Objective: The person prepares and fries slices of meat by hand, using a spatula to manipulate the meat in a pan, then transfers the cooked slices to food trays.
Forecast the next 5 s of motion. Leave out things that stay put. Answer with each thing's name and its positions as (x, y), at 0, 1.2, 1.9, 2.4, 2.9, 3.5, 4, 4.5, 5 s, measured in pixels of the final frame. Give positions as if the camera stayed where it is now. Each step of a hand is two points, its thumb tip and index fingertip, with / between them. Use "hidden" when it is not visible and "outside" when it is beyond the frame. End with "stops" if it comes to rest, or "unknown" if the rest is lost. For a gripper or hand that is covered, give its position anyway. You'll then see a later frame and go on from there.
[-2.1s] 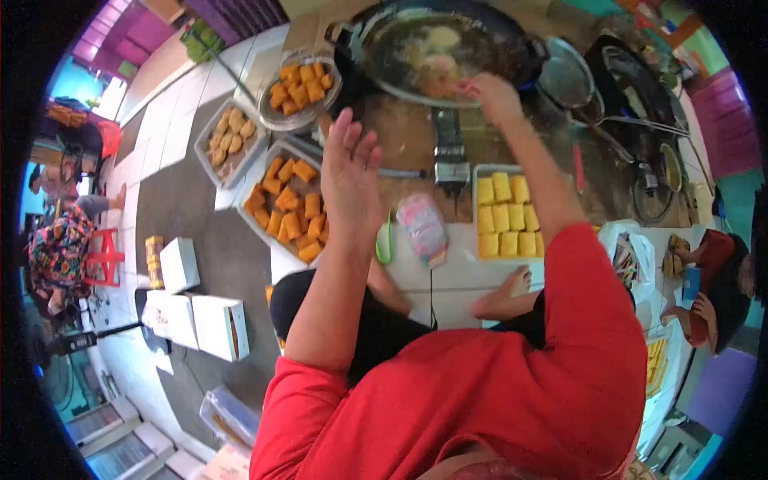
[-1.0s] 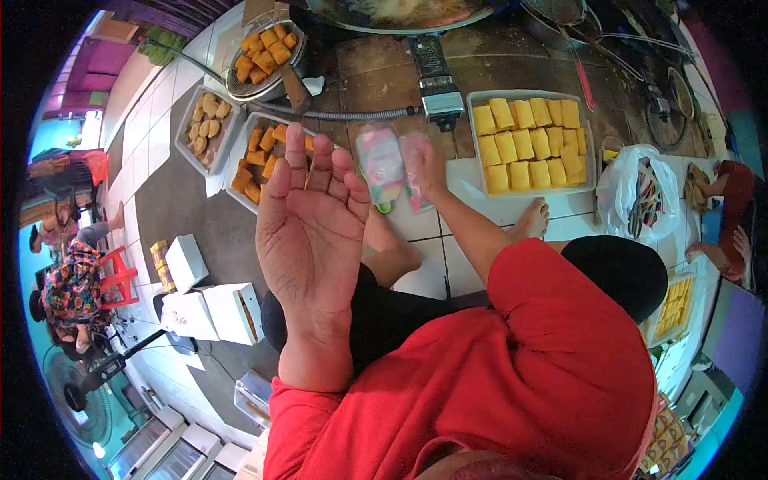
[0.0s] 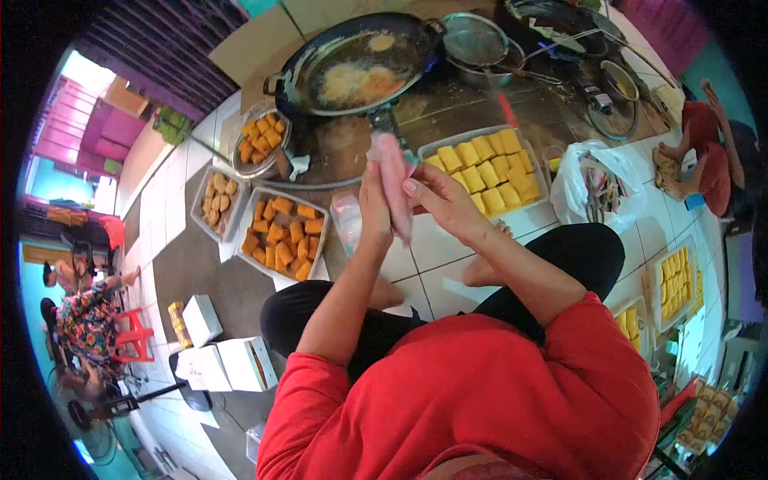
clear plastic meat packet: (394, 187) (566, 147) (561, 141) (558, 140) (542, 141) (524, 141) (521, 138) (395, 195) (372, 204)
stack of pink meat slices: (394, 187) (558, 149) (559, 139) (557, 139) (541, 139) (526, 139) (528, 133) (536, 151) (435, 144)
left hand: (372, 165)/(387, 163) (555, 110)/(556, 122) (543, 104)/(536, 122) (542, 112)/(526, 128) (523, 100)/(523, 121) (508, 109)/(500, 126) (494, 111)/(494, 136) (372, 198)/(379, 200) (405, 136)/(427, 125)
right hand: (406, 189)/(403, 169) (595, 142)/(560, 118) (572, 137)/(571, 117) (570, 135)/(559, 116) (553, 135)/(542, 120) (535, 137)/(528, 121) (535, 128)/(523, 118) (549, 138)/(537, 125) (434, 130)/(440, 105)

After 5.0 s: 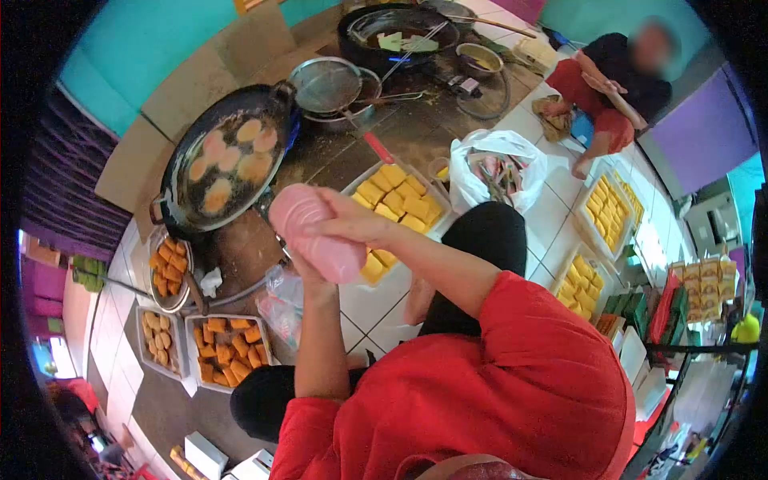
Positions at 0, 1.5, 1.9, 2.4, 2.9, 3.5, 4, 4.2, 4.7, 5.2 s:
stack of pink meat slices: (317, 233) (211, 292) (220, 285) (211, 287) (229, 286) (206, 277) (195, 279) (201, 280) (208, 289) (205, 280)
round pink meat slice: hidden hidden hidden hidden hidden (233, 198) (168, 264) stops
left hand: (288, 236)/(304, 212) (185, 295)/(198, 270) (192, 286)/(211, 266) (193, 287)/(199, 270) (206, 289)/(214, 265) (185, 283)/(194, 266) (164, 287)/(185, 258) (168, 285)/(184, 253) (171, 287)/(186, 258) (190, 266)/(200, 272)
right hand: (308, 229)/(306, 193) (228, 280)/(203, 260) (235, 271)/(218, 251) (232, 293)/(226, 281) (240, 273)/(234, 258) (242, 187)/(240, 185) (219, 284)/(205, 270) (216, 278)/(203, 264) (218, 266)/(204, 252) (223, 281)/(214, 268)

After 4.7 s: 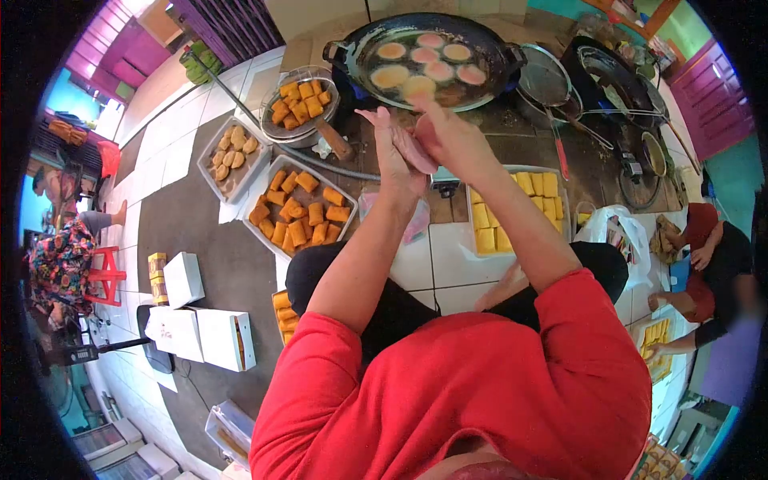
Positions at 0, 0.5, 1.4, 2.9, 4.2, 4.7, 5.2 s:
stack of pink meat slices: (407, 144) (403, 135) (388, 122) (404, 140) (410, 133) (413, 144) (409, 131)
round pink meat slice: hidden hidden (428, 89) (486, 71) stops
left hand: (378, 110)/(401, 102) (401, 111)/(400, 124) (387, 97)/(367, 100) (393, 119)/(392, 123) (402, 109)/(406, 107) (394, 114)/(410, 120) (381, 108)/(404, 104)
right hand: (428, 134)/(426, 112) (426, 150)/(422, 133) (429, 100)/(428, 91) (429, 145)/(420, 127) (427, 134)/(418, 109) (426, 146)/(420, 136) (453, 96)/(450, 92)

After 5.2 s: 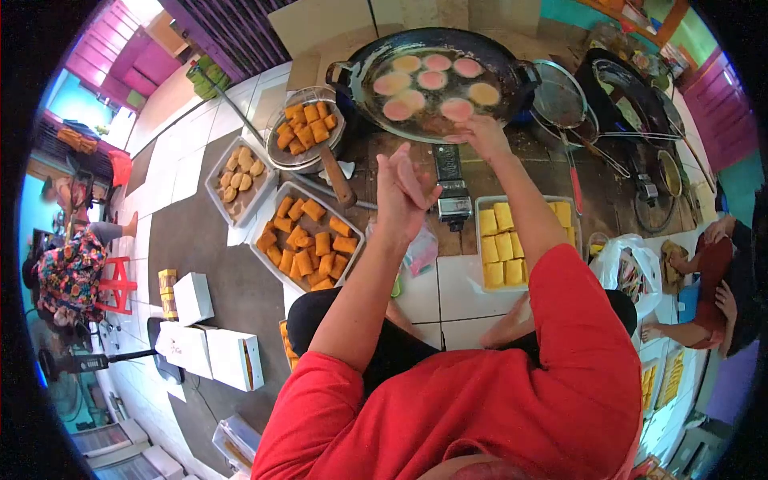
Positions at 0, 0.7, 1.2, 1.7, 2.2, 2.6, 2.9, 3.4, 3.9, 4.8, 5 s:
metal scissors: hidden hidden hidden hidden hidden hidden (622, 297) (616, 309) (554, 271) stops
left hand: (380, 156)/(406, 147) (362, 174)/(386, 170) (312, 174)/(331, 153) (305, 216)/(340, 178) (316, 308)/(357, 253) (396, 341)/(441, 293) (462, 303)/(459, 268) (506, 296)/(498, 281) (495, 302)/(487, 286) (496, 295)/(490, 283) (496, 294)/(490, 282)
right hand: (461, 129)/(459, 124) (416, 194)/(414, 179) (438, 167)/(444, 167) (452, 228)/(459, 236) (450, 232)/(460, 240) (657, 343)/(654, 329) (626, 307)/(626, 308) (611, 321)/(610, 320) (606, 287)/(606, 282) (627, 289)/(638, 283) (633, 289)/(640, 285)

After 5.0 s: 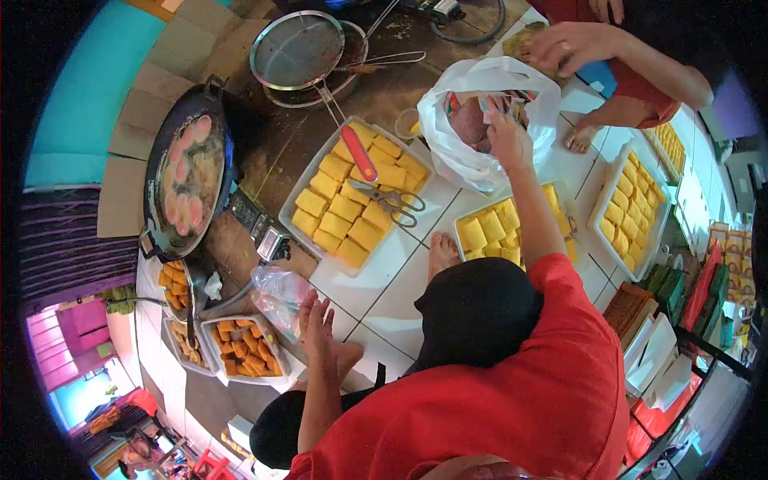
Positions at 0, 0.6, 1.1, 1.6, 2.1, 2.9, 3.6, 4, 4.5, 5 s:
metal scissors: (389, 200) (389, 200) (384, 199) (379, 197) (287, 317) (264, 399) (269, 393) (266, 389) (258, 385) (250, 382)
plastic packet of pink meat slices: (492, 113) (502, 146) (288, 353) (229, 363) (213, 356) (208, 376) (211, 377) (211, 371) (213, 368) (205, 385)
left hand: (315, 305)/(311, 293) (362, 280)/(389, 267) (264, 356)/(266, 330) (221, 375)/(216, 352) (200, 373)/(206, 351) (200, 392)/(198, 370) (203, 392)/(202, 370) (206, 387)/(206, 364) (207, 384)/(206, 364) (201, 396)/(195, 379)
right hand: (491, 126)/(495, 112) (535, 127)/(535, 121) (318, 353)/(312, 338) (394, 210)/(401, 193) (298, 329)/(305, 306) (277, 410)/(281, 381) (278, 405)/(281, 371) (287, 405)/(286, 370) (277, 401)/(282, 365) (268, 394)/(270, 361)

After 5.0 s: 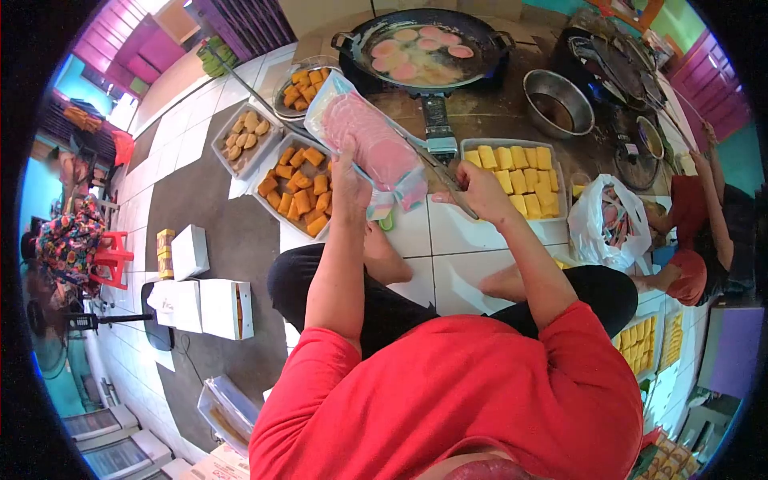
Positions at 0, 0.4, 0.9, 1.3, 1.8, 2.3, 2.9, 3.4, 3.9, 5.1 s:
metal scissors: (443, 176) (438, 184) (438, 170) (441, 165) (424, 138) (423, 117) (442, 119) (436, 119) (430, 129) (435, 145)
plastic packet of pink meat slices: (364, 138) (370, 146) (378, 142) (383, 139) (365, 127) (360, 117) (367, 125) (375, 130) (378, 144) (382, 155)
left hand: (351, 137)/(352, 126) (352, 145)/(358, 133) (363, 144)/(365, 132) (370, 143)/(374, 131) (355, 122)/(357, 114) (353, 113)/(352, 105) (366, 122)/(368, 114) (371, 133)/(373, 118) (374, 148)/(382, 134) (380, 154)/(388, 144)
right hand: (435, 200)/(462, 186) (427, 198)/(441, 187) (423, 183)/(442, 178) (426, 176)/(433, 174) (410, 144)/(421, 151) (416, 127)/(428, 134) (440, 134)/(458, 125) (439, 141)/(454, 122) (440, 153)/(454, 129) (439, 165)/(446, 142)

